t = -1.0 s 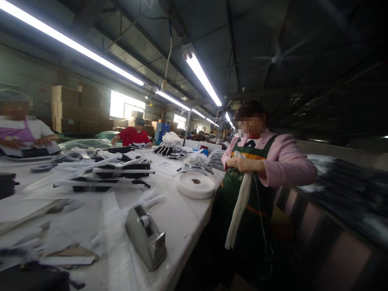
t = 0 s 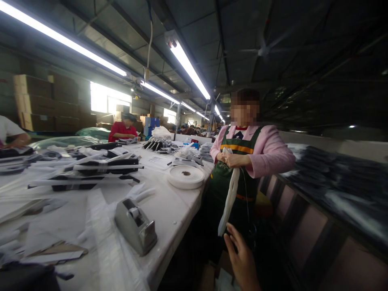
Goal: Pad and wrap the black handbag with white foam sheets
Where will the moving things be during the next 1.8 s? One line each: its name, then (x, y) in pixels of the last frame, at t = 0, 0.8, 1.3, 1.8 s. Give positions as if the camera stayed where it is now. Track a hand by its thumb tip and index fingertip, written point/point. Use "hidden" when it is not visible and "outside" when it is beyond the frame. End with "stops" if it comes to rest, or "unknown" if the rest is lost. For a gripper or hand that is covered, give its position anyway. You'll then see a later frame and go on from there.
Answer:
bundle of white foam strips: (230, 194) (230, 194) (218, 209) (208, 228)
right hand: (226, 235)/(227, 225) (237, 198)/(253, 192) (224, 211)/(220, 206) (218, 225)/(215, 239)

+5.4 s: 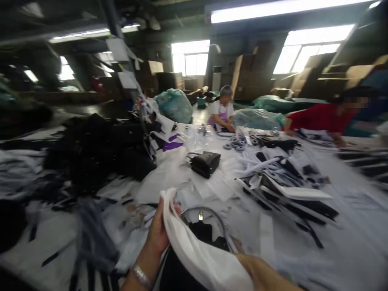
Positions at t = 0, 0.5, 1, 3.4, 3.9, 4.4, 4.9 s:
bundle of white foam strips: (197, 255) (149, 224) (113, 200) hidden hidden (123, 280) (123, 280)
black handbag with gold clasp: (191, 257) (191, 257) (191, 257) (212, 248) (203, 274) outside outside

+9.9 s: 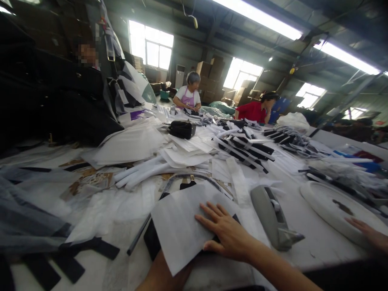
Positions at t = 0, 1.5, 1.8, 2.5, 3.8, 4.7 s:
white foam sheet: (187, 224) (189, 224) (192, 221) (197, 220) stops
left hand: (192, 259)/(196, 241) (181, 260)/(192, 245) (221, 279)/(217, 273) (192, 233)/(197, 220) (192, 230)/(197, 221) (192, 229)/(197, 221)
right hand: (202, 249)/(195, 215) (200, 233)/(194, 213) (200, 232)/(195, 213) (207, 229)/(200, 221) (205, 227)/(198, 225) (205, 228)/(198, 224)

